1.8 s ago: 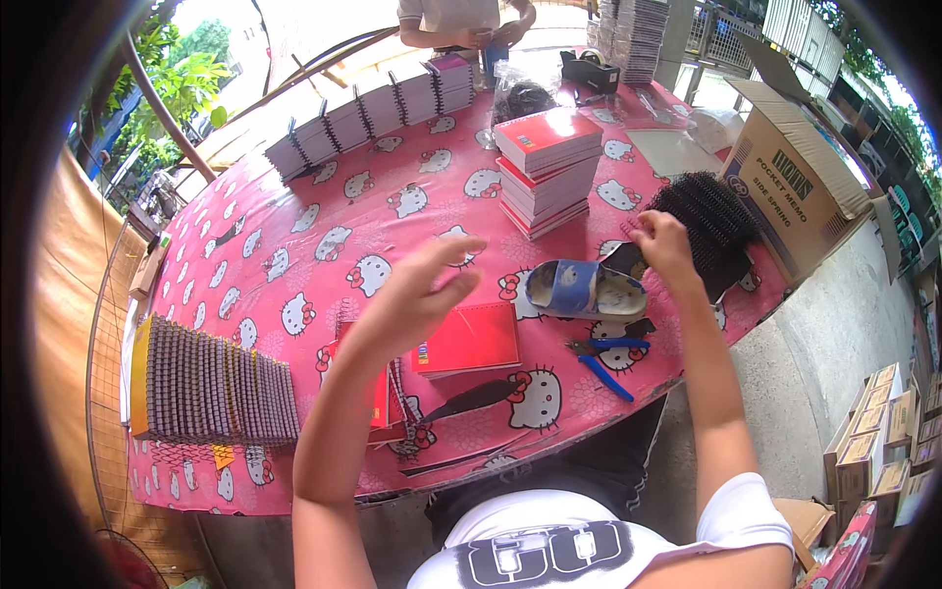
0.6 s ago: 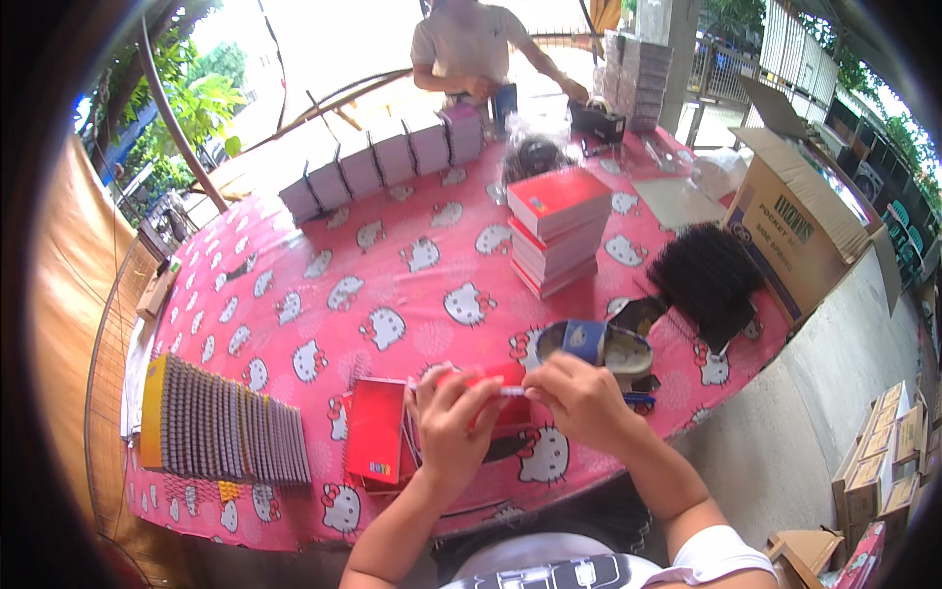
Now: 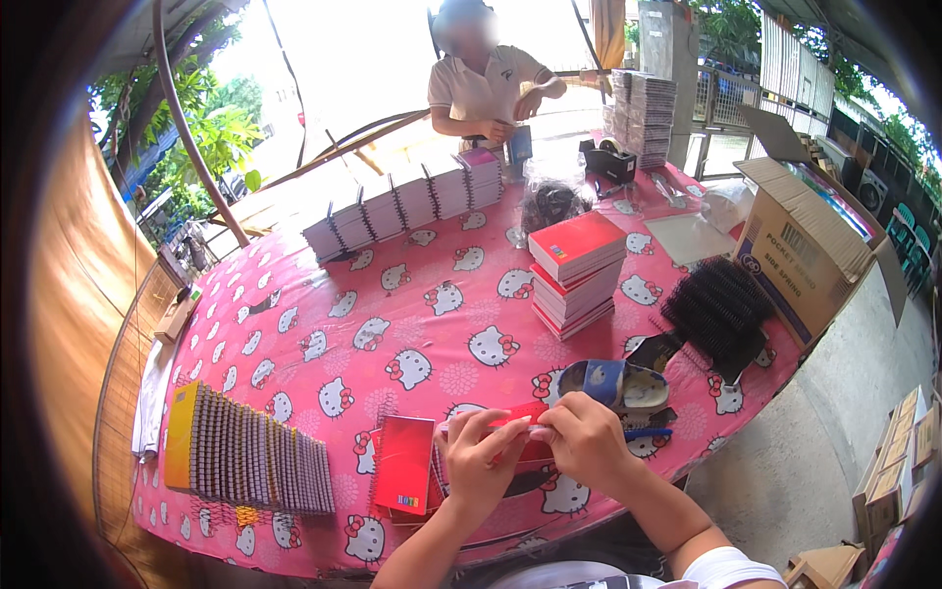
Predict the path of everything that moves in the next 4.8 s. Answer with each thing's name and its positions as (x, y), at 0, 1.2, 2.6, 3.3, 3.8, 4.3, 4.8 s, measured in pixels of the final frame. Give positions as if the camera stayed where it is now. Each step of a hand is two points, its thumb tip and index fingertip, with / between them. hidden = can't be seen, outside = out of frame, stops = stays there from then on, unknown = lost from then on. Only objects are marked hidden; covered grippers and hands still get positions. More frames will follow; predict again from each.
blue slide sandal: (614, 386) (575, 380) (625, 373) stops
blue-handled cutting pliers: (642, 434) (642, 434) (623, 450) (552, 490) (633, 432) (645, 431) (645, 431)
red pocket notebook: (508, 434) (517, 430) (503, 431) (510, 431) (401, 508) (403, 457) (403, 457)
black spiral binding coil: (552, 428) (565, 429) (531, 425) (534, 428) (418, 505) hidden hidden
left hand: (525, 436)/(525, 420) (530, 435)/(513, 416) (526, 471)/(520, 459) (526, 468)/(525, 459) (382, 445)/(383, 410) (518, 407)/(520, 388) (513, 428)/(514, 420)
right hand: (537, 430)/(545, 423) (594, 400)/(585, 378) (614, 462)/(623, 425) (553, 500)/(547, 479) (617, 434)/(630, 411) (669, 337)/(675, 330) (596, 413)/(591, 392)

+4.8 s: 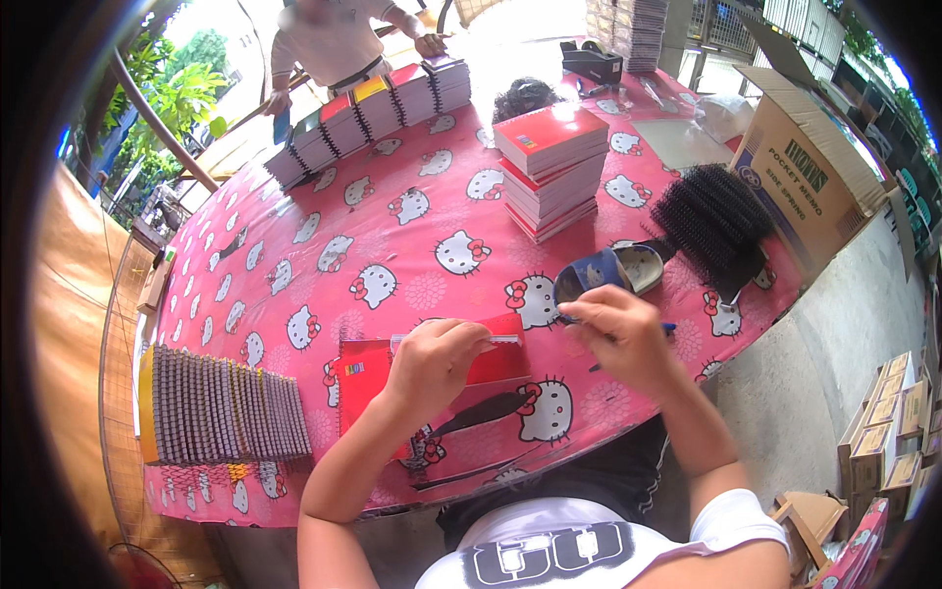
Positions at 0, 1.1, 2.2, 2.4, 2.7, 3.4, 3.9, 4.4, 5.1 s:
blue slide sandal: (609, 274) (609, 274) (609, 274) (609, 274) (609, 274) (603, 264) (561, 275) (558, 266) (601, 291)
red pocket notebook: (464, 348) (477, 349) (475, 352) (478, 357) (485, 349) (500, 350) (495, 352) (491, 353) (485, 339)
black spiral binding coil: (574, 320) (523, 334) (521, 349) (525, 350) (532, 341) (554, 339) (543, 344) (509, 339) (493, 331)
left hand: (482, 344)/(482, 334) (486, 341)/(489, 324) (493, 353)/(487, 339) (496, 361)/(488, 345) (502, 353)/(490, 338) (506, 352)/(488, 336) (499, 357)/(478, 336) (439, 343)/(435, 325) (463, 361)/(445, 343)
right hand: (577, 326)/(571, 300) (505, 339)/(519, 323) (503, 347)/(517, 341) (511, 355)/(521, 348) (520, 344)/(527, 338) (628, 284)/(630, 250) (566, 300)/(558, 266) (540, 300)/(523, 261) (624, 309)/(623, 261)

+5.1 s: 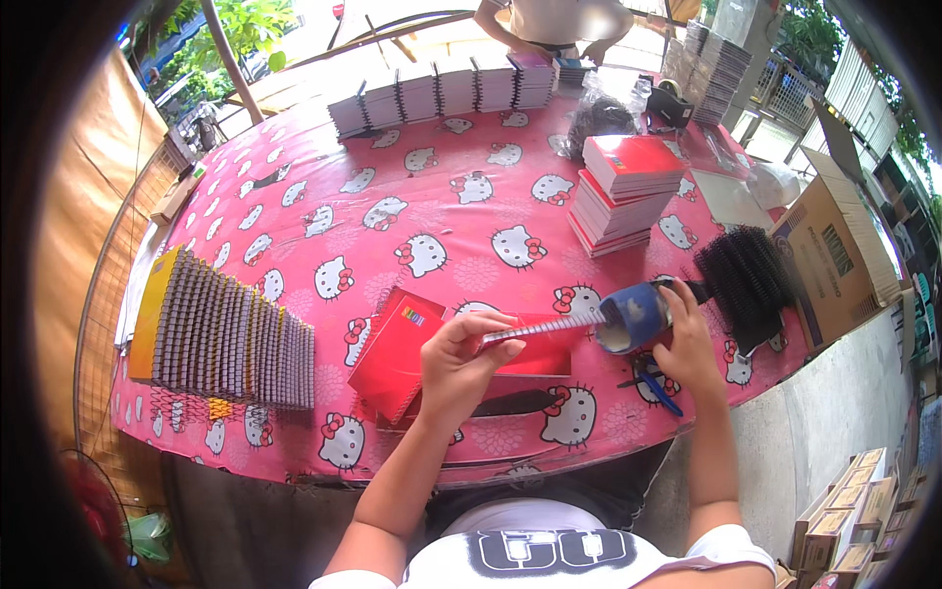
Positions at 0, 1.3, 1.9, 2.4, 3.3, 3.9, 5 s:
red pocket notebook: (539, 333) (385, 349) (411, 370) hidden hidden hidden (354, 346)
stack of red spiral-bound notebooks: (397, 362) (397, 362) (412, 378) (624, 462) (631, 448) (638, 451) (363, 352)
black spiral binding coil: (545, 327) (414, 351) hidden hidden hidden hidden hidden
left hand: (517, 349)/(506, 327) (354, 363)/(341, 361) (396, 369)/(403, 357) (565, 502)/(608, 379) (590, 495)/(644, 383) (603, 498)/(637, 393) (351, 322)/(335, 305)
right hand: (656, 339)/(667, 295) (588, 413)/(604, 372) (418, 376)/(419, 373) (628, 471)/(659, 420) (636, 472)/(656, 419) (622, 465)/(617, 415) (580, 325)/(585, 315)

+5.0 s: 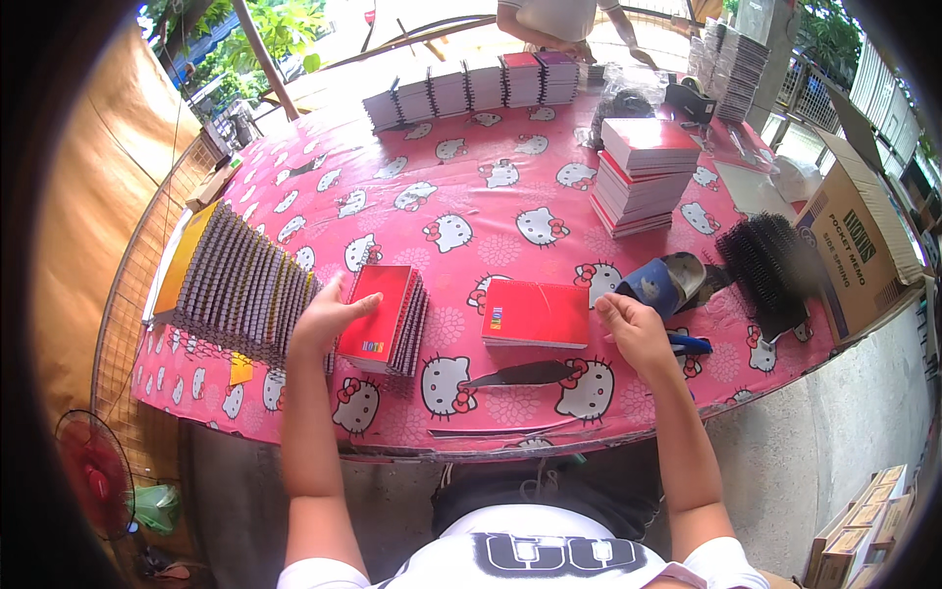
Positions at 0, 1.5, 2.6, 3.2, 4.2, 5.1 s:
blue slide sandal: (662, 284) (662, 284) (662, 284) (662, 284) (649, 265) (581, 259)
black spiral binding coil: hidden hidden (622, 322) (602, 315) (625, 321) (553, 304)
left hand: (375, 291)/(361, 277) (514, 325)/(506, 281) (569, 321)/(559, 306) (570, 325)/(562, 307) (563, 325)/(541, 302) (533, 309)/(517, 284)
right hand: (597, 300)/(606, 296) (556, 328)/(570, 312) (605, 319)/(605, 304) (588, 319)/(593, 307) (682, 284)/(680, 263) (609, 281)/(600, 256)

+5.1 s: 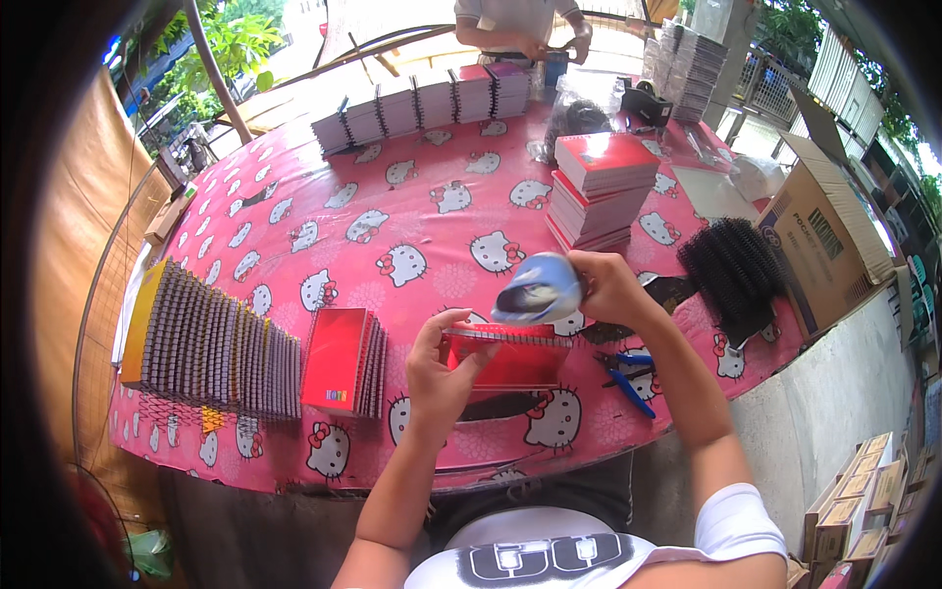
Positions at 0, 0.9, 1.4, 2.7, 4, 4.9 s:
blue slide sandal: (539, 289) (605, 295) stops
red pocket notebook: (508, 350) (491, 346) (496, 349) (477, 376) (335, 359) (334, 353)
black spiral binding coil: (512, 339) (522, 347) (525, 352) (484, 373) (362, 363) hidden
left hand: (492, 345)/(474, 321) (502, 390)/(489, 378) (506, 397)/(502, 384) (460, 385)/(449, 369) (296, 390)/(269, 380) (368, 366)/(356, 329)
right hand: (568, 307)/(558, 283) (621, 385)/(643, 343) (610, 402)/(619, 369) (588, 380)/(601, 335) outside unknown

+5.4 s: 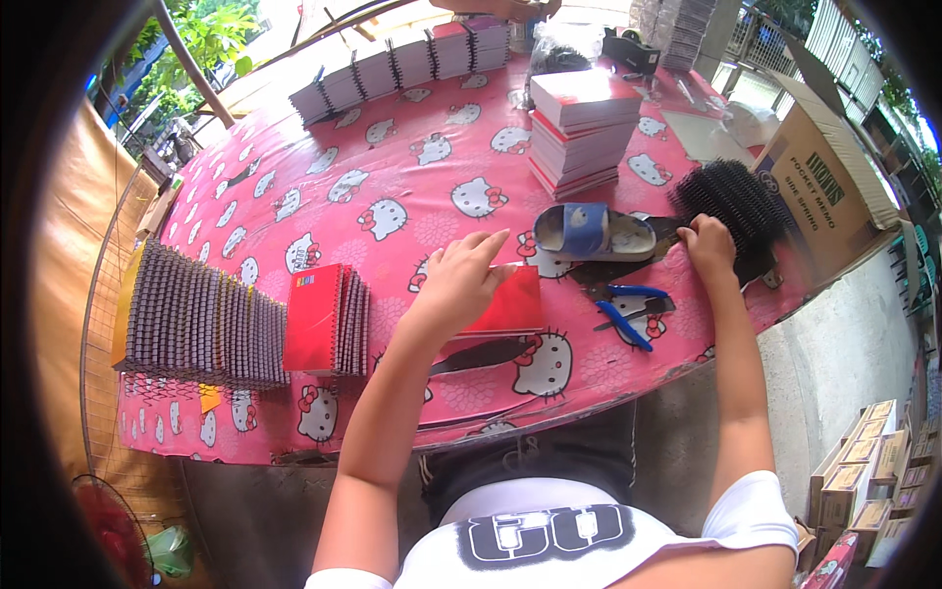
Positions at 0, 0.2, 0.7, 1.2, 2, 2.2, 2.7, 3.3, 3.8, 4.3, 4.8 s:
blue slide sandal: (595, 233) (595, 233) (595, 233) (595, 233) (595, 233) (592, 233) (633, 229) (526, 219) (562, 237) stops
blue-handled cutting pliers: (621, 308) (621, 308) (621, 308) (621, 308) (621, 308) (621, 308) (621, 308) (621, 308) (621, 308) (530, 357) (584, 331)
red pocket notebook: (495, 300) (490, 297) (490, 283) (492, 289) (481, 303) (489, 304) (503, 301) (494, 299) (463, 283) (472, 308) (323, 321)
black spiral binding coil: hidden (688, 240) (556, 279) (566, 285) (545, 300) (562, 298) (560, 294) (520, 290) (467, 270) (505, 298) (350, 321)
left hand: (508, 272)/(502, 239) (510, 269)/(505, 261) (514, 285)/(509, 272) (509, 292)/(503, 272) (504, 304)/(494, 276) (505, 304)/(490, 271) (505, 300)/(485, 267) (438, 290)/(428, 260) (443, 300)/(422, 286) (494, 336)/(481, 336) (272, 345)/(273, 360)
right hand: (684, 231)/(701, 228) (695, 230)/(701, 231) (570, 286)/(567, 264) (555, 288)/(552, 277) (530, 292)/(537, 283) (624, 245)/(627, 220) (581, 266)/(575, 239) (542, 244)/(530, 220) (613, 279)/(622, 234) (536, 378)/(538, 333) (595, 338)/(603, 303)

